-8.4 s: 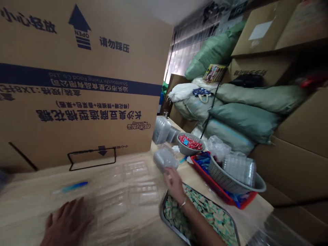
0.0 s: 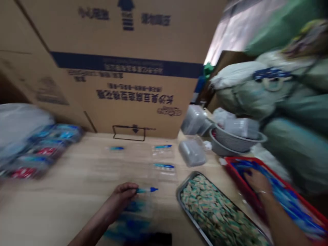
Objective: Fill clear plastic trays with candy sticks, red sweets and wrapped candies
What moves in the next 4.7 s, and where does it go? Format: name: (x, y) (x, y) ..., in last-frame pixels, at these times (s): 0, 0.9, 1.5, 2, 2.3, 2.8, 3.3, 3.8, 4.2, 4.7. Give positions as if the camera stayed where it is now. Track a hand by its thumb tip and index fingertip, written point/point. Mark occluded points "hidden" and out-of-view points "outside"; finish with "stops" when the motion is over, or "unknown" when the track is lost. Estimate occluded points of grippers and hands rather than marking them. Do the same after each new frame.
bunch of blue candy sticks: (131, 222) (131, 222) (131, 222) (131, 222) (131, 222) (131, 222) (131, 222) (131, 222) (131, 232) (129, 240)
blue candy stick: (146, 190) (135, 202) (135, 164) (139, 165) stops
blue candy stick: hidden hidden hidden (132, 199) (143, 147) (141, 146) stops
blue candy stick: hidden hidden hidden hidden hidden (104, 161) (124, 177) (106, 168) stops
left hand: (136, 192)/(135, 189) (138, 195)/(139, 199) (120, 192)/(123, 188) (121, 203)/(124, 201) (130, 220)/(130, 220) (101, 164)/(103, 163) (113, 185)/(115, 181) (100, 187)/(96, 181) (109, 221)/(109, 217) outside/(119, 234)

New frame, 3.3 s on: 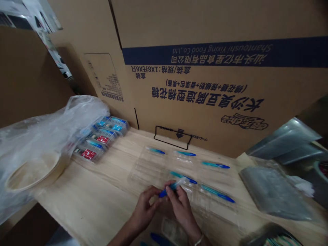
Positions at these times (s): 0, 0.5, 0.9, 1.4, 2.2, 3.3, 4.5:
bunch of blue candy sticks: (159, 241) (159, 241) outside outside outside (182, 240) hidden
blue candy stick: (216, 165) (216, 165) (216, 165) (216, 165) (216, 165) (216, 165) (207, 157)
blue candy stick: (171, 188) (148, 168) stops
blue candy stick: hidden hidden hidden outside (188, 210) stops
left hand: (158, 194)/(160, 189) (143, 186)/(139, 177) (154, 235)/(152, 229) outside outside/(161, 243) (180, 241)/(190, 235) (193, 172)/(191, 156)
right hand: (168, 184)/(165, 183) (153, 173)/(151, 169) outside outside outside outside (219, 160)/(215, 161)

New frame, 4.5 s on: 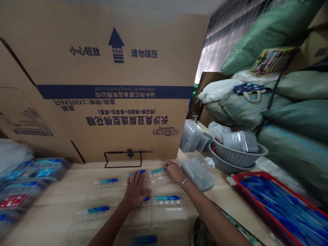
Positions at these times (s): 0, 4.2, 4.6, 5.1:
left hand: (148, 191)/(144, 175) outside/(147, 236) outside outside

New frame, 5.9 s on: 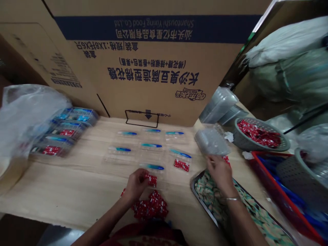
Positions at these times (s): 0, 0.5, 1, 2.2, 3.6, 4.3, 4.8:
bunch of red sweet packets: (150, 206) (150, 206) (150, 206) (150, 218) (154, 209) (154, 209) (140, 223)
red sweet packet: (226, 161) (229, 160) (180, 140) stops
red sweet packet: hidden hidden hidden hidden (125, 201) (152, 138) (152, 138)
left hand: (147, 179)/(149, 176) (153, 177)/(154, 163) (158, 158)/(157, 145) (140, 215)/(141, 203) unknown
right hand: (206, 159)/(204, 159) (231, 162)/(230, 161) (184, 144)/(178, 143) (161, 202)/(160, 205) (127, 203)/(120, 203) (154, 161)/(151, 162) (148, 219)/(144, 219)

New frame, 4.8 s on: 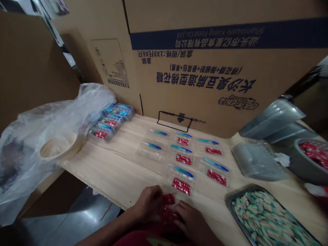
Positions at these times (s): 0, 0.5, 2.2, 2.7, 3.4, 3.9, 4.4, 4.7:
metal tray of wrapped candies: (269, 220) (269, 220) (269, 220) (269, 220) (269, 220) outside outside outside
bunch of red sweet packets: (168, 217) (172, 211) (183, 217) (268, 191) hidden hidden hidden hidden
red sweet packet: (181, 186) (171, 187) (180, 180) stops
red sweet packet: (168, 199) (153, 158) (151, 153) stops
left hand: (158, 195)/(160, 199) (149, 155)/(152, 156) (175, 204)/(170, 208) unknown
right hand: (176, 217)/(172, 215) (175, 185)/(171, 185) (182, 227)/(180, 199) (262, 186)/(253, 185) (240, 227)/(231, 215) (238, 216)/(232, 213) outside (245, 232)/(237, 232)

